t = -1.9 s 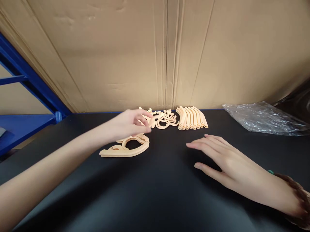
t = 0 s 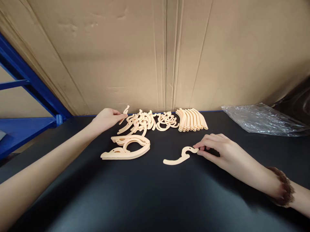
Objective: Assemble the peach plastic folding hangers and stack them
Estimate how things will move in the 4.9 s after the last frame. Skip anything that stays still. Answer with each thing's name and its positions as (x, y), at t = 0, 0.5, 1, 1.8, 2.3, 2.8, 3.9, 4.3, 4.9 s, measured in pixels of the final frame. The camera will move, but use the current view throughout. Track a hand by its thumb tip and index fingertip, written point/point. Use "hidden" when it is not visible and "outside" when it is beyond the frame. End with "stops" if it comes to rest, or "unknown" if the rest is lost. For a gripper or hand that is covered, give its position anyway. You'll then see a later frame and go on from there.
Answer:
peach hanger end piece with notch: (124, 115) (183, 150) (182, 152) (179, 153) stops
long peach hanger arm: (202, 119) (202, 119) (202, 119) (202, 119) (202, 119) (202, 119) (203, 114) (197, 117) (197, 144)
long peach hanger arm: (198, 119) (198, 119) (198, 119) (198, 119) (198, 119) (198, 119) (201, 115) (197, 113) (198, 140)
left hand: (130, 117)/(124, 123) (176, 161)/(170, 164) (173, 162)/(169, 163) (170, 158)/(168, 159) (172, 184)/(164, 200) (168, 191)/(156, 204) (167, 191)/(157, 205) (168, 193)/(156, 205) (168, 194)/(155, 206)
right hand: (198, 150)/(194, 151) (197, 148)/(194, 149) (197, 148)/(193, 150) (197, 149)/(189, 146) (205, 124)/(202, 124) (195, 113)/(197, 111) (197, 112)/(199, 111) (193, 113)/(192, 108) (194, 142)/(194, 143)

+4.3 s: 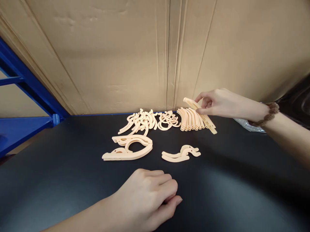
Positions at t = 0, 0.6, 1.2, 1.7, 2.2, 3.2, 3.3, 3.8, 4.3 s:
long peach hanger arm: (201, 116) (202, 143) (200, 144) (198, 141) (199, 142) (203, 144) stops
long peach hanger arm: (202, 113) (202, 140) (200, 140) (198, 138) (199, 138) (203, 140) stops
peach hanger hook: hidden hidden hidden hidden hidden (168, 111) (172, 113) (197, 171) (206, 181)
left hand: (174, 194)/(163, 208) (174, 196)/(163, 209) (175, 198)/(162, 209) (175, 198)/(162, 209) (175, 197)/(163, 210) (169, 182)/(174, 192) (161, 166)/(167, 174) (169, 151)/(177, 137) (189, 195)/(191, 188)
right hand: (197, 112)/(194, 107) (198, 142)/(197, 143) (192, 143)/(195, 141) (193, 143)/(194, 139) (198, 143)/(193, 138) (166, 114)/(168, 112) (172, 113)/(175, 116) (208, 172)/(206, 175) (212, 186)/(208, 187)

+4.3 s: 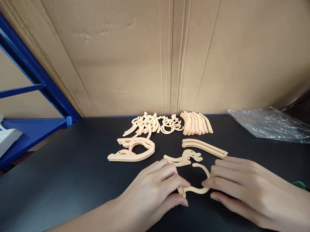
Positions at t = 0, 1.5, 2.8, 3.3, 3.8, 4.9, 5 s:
long peach hanger arm: (205, 148) (205, 148) (205, 148) (206, 148) (205, 150) (185, 199) (186, 189)
peach hanger hook: (206, 187) (210, 137) (220, 132) (219, 138) (217, 142) (202, 171) (205, 165)
left hand: (188, 199)/(190, 192) (182, 160)/(183, 155) (187, 168)/(194, 155) (200, 184)/(194, 156) (203, 199)/(191, 150) (181, 142)/(177, 153) (185, 146)/(182, 159)
right hand: (212, 192)/(208, 193) (201, 141)/(199, 143) (208, 142)/(203, 136) (208, 149)/(220, 152) (208, 153)/(214, 154) (173, 180)/(191, 179) (175, 173)/(191, 175)

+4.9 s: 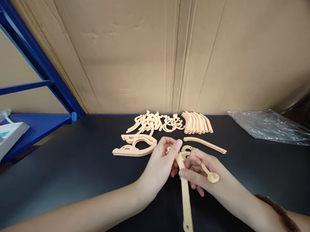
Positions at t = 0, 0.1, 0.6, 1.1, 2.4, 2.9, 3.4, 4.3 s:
long peach hanger arm: (185, 190) (186, 182) (166, 164) (155, 172) (168, 168) (167, 169) (165, 171) (152, 185)
long peach hanger arm: (206, 143) (206, 143) (206, 143) (206, 143) (206, 143) (206, 143) (206, 143) (202, 164)
peach hanger hook: (202, 164) (205, 160) (209, 146) (199, 151) (197, 152) (201, 150) (201, 150) (168, 137)
left hand: (183, 138)/(179, 148) (187, 142)/(184, 154) (177, 156)/(182, 176) (172, 182)/(170, 187) (184, 177)/(186, 182) (183, 175)/(182, 179) (182, 179)/(186, 178) (172, 151)/(180, 153)
right hand: (175, 172)/(192, 172) (177, 166)/(192, 168) (201, 149)/(203, 152) (189, 167)/(198, 165) (193, 171)/(195, 173) (191, 171)/(194, 172) (193, 166)/(190, 173) (198, 166)/(203, 173)

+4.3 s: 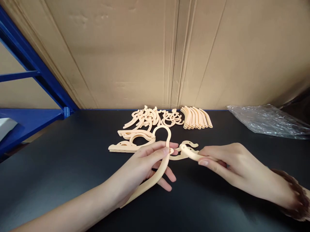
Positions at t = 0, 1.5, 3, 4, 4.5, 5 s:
peach hanger end piece with notch: (181, 157) (181, 157) (178, 162) (177, 177) (176, 196) (175, 186)
long peach hanger arm: (150, 182) (141, 186) (225, 170) (217, 178) (214, 179) (216, 175)
long peach hanger arm: (203, 159) (201, 174) (214, 159) (210, 149) (213, 148) (209, 149)
peach hanger hook: (168, 132) (186, 148) (223, 160) (213, 157) (207, 156) (207, 154)
left hand: (172, 146)/(180, 148) (179, 181)/(171, 190) (174, 169)/(172, 168) (167, 167)/(175, 177) (194, 208)/(169, 195) (188, 191)/(170, 190)
right hand: (199, 161)/(204, 168) (193, 176)/(201, 174) (221, 148)/(230, 156) (201, 179)/(192, 173) (203, 209)/(197, 207) (211, 175)/(216, 179)

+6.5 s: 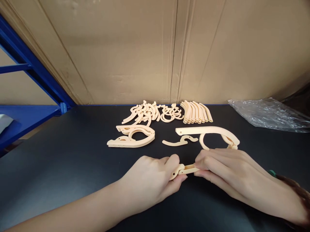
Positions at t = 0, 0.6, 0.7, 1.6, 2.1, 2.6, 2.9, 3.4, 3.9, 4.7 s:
peach hanger end piece with notch: (174, 173) (177, 171) (178, 170) hidden hidden (169, 178) (168, 189) (175, 170) (181, 155) (191, 161)
long peach hanger arm: (201, 168) (200, 169) (201, 169) (209, 189) (212, 216) (204, 181) (207, 191) (221, 197) (214, 173) (200, 175)
long peach hanger arm: (211, 130) (208, 131) (208, 132) (214, 134) (266, 223) (248, 176) (226, 148) (217, 136) (207, 122) (210, 119)
peach hanger hook: (202, 141) (199, 141) (199, 142) (203, 139) (258, 186) (222, 148) (219, 148) (193, 140) (198, 127) (201, 121)
left hand: (180, 172)/(169, 178) (182, 171)/(166, 175) (181, 169)/(166, 173) (177, 197)/(169, 199) (171, 189)/(163, 197) (166, 172)/(160, 183) (189, 198)/(161, 191) (185, 208)/(172, 217) (172, 176)/(189, 177) (184, 195)/(189, 173)
right hand: (198, 167)/(206, 179) (200, 169)/(206, 180) (200, 169)/(207, 180) (205, 157)/(200, 156) (220, 147)/(237, 156) (240, 172)/(236, 173) (242, 170)/(240, 176) unknown

